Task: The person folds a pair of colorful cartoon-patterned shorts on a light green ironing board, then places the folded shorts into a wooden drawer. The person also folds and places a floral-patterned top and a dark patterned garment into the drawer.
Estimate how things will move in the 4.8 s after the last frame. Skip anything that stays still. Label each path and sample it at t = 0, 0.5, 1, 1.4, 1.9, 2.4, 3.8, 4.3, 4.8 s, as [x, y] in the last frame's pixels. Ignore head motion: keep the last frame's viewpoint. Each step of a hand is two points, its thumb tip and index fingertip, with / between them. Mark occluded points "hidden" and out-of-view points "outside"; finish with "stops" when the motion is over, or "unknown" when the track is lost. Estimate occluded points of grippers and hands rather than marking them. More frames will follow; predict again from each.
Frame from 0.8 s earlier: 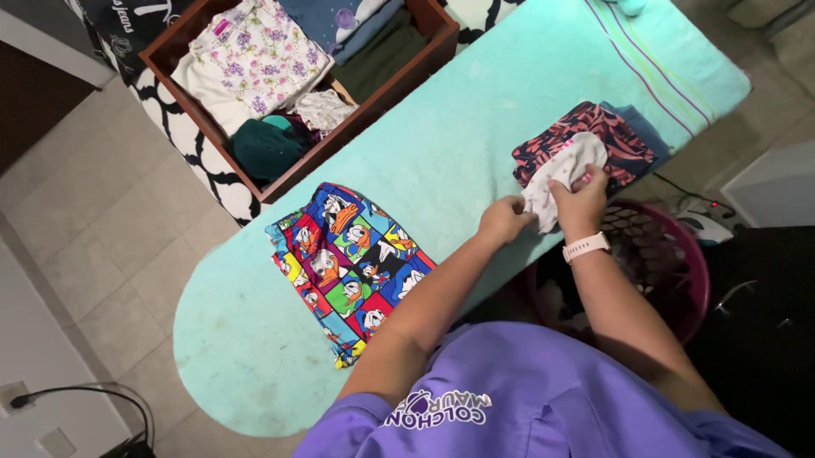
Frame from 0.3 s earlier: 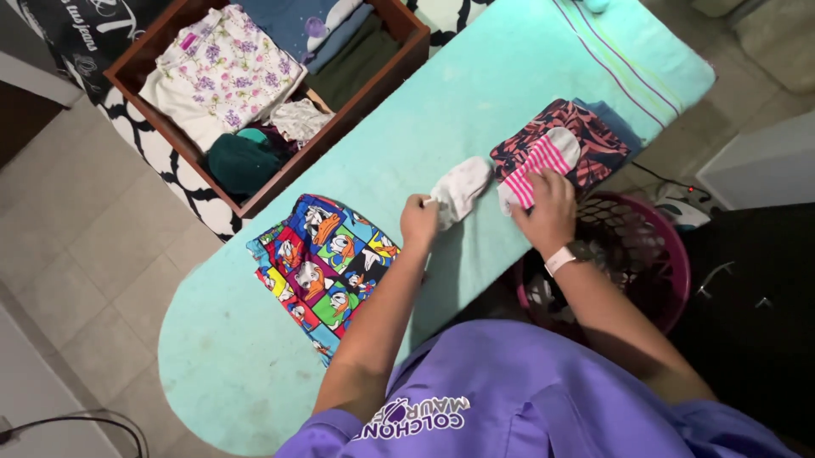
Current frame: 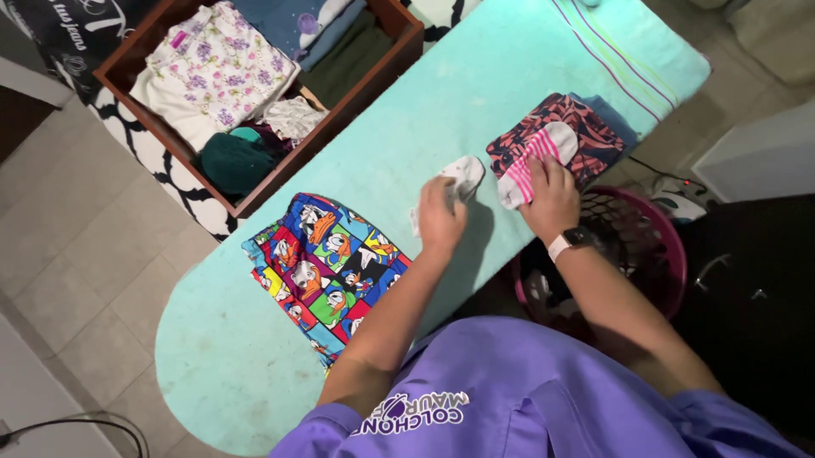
pink striped socks: [535, 162] [509, 163] [434, 164] [425, 163] stops
folded dark leaf-patterned and blue clothes: [568, 140] [568, 140] [568, 140] [550, 123] [446, 120] [349, 51] [337, 65] [326, 45] [336, 58]
left hand: [456, 204]/[451, 181] [477, 182]/[472, 180] [459, 198]/[453, 172] [528, 193]/[528, 188] [432, 118]/[450, 119] [288, 42]/[320, 36] [346, 123]/[332, 112] [350, 102]/[308, 46] [354, 116]/[328, 60]
right hand: [527, 193]/[532, 157] [485, 211]/[486, 178] [533, 187]/[534, 149] [555, 153]/[561, 107] [469, 123]/[476, 100] [412, 4]/[389, 23] [374, 52]/[380, 31] [364, 71]/[310, 34] [376, 82]/[338, 34]

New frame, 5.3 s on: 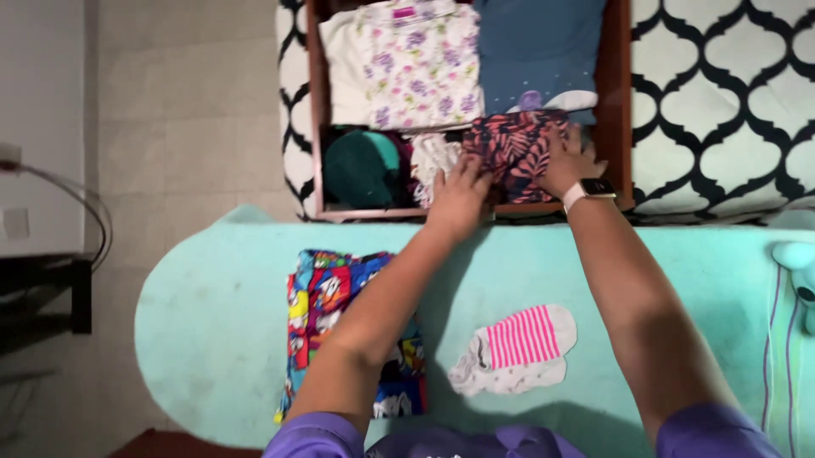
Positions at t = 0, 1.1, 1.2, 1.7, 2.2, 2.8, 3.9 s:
white dotted socks: [512, 375] [512, 375] [512, 375] [517, 399] [581, 411] outside outside
pink striped socks: [522, 337] [522, 337] [522, 337] [492, 364] [592, 379] outside outside
folded dark leaf-patterned and blue clothes: [520, 155] [508, 177] stops
colorful cartoon-patterned shorts: [350, 333] [350, 333] [350, 333] [350, 333] [350, 333] [355, 328] [478, 333]
left hand: [481, 200]/[492, 177] [410, 368]/[403, 328] [410, 367]/[404, 327] [413, 371]/[418, 332] [432, 410]/[438, 361] [342, 351]/[313, 327] [418, 364]/[409, 317]
right hand: [535, 181]/[554, 131] [460, 361]/[466, 340] [471, 361]/[496, 337] [442, 376]/[461, 353] [657, 378]/[655, 356] [450, 353]/[455, 335] [519, 379]/[548, 348]

